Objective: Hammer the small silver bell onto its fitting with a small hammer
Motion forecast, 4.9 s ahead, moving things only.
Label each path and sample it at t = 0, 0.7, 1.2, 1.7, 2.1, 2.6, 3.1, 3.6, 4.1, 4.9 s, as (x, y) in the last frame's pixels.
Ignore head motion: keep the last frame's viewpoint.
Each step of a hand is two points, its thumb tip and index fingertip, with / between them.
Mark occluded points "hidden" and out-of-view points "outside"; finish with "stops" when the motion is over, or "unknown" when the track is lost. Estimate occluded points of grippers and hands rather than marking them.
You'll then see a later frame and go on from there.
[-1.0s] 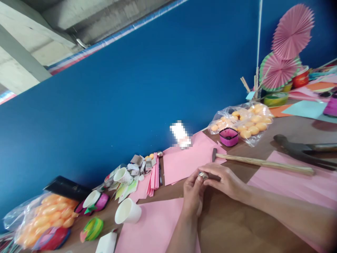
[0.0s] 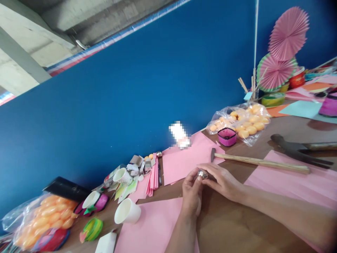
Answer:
small silver bell: (203, 174) (203, 174) (204, 174) (204, 175) (204, 175) (205, 174) (201, 175) (203, 178) (203, 182) (203, 183)
left hand: (201, 177)/(199, 168) (200, 176)/(198, 171) (200, 177)/(199, 171) (200, 177)/(199, 171) (200, 177)/(199, 171) (205, 180)/(200, 170) (201, 178)/(200, 169) (199, 175)/(205, 171) (195, 177)/(206, 175) (194, 177)/(206, 184)
right hand: (205, 179)/(198, 167) (206, 178)/(196, 171) (207, 178)/(197, 172) (207, 178)/(198, 175) (207, 179)/(199, 178) (208, 175)/(199, 173) (208, 179)/(199, 166) (206, 182)/(196, 173) (203, 188)/(196, 176) (203, 190)/(194, 178)

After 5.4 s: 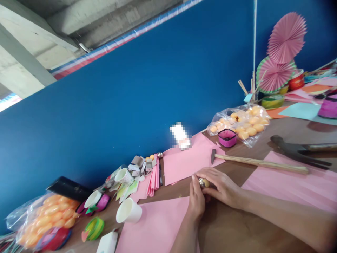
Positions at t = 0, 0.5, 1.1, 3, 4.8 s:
small silver bell: (204, 183) (204, 183) (203, 181) (208, 178) (203, 175)
left hand: (194, 176)/(207, 189) (193, 176)/(204, 184) (194, 176)/(205, 180) (203, 175)/(203, 172) (199, 173)/(198, 170)
right hand: (204, 190)/(196, 177) (205, 189)/(195, 175) (207, 186)/(195, 175) (206, 179)/(200, 170) (207, 178)/(200, 169)

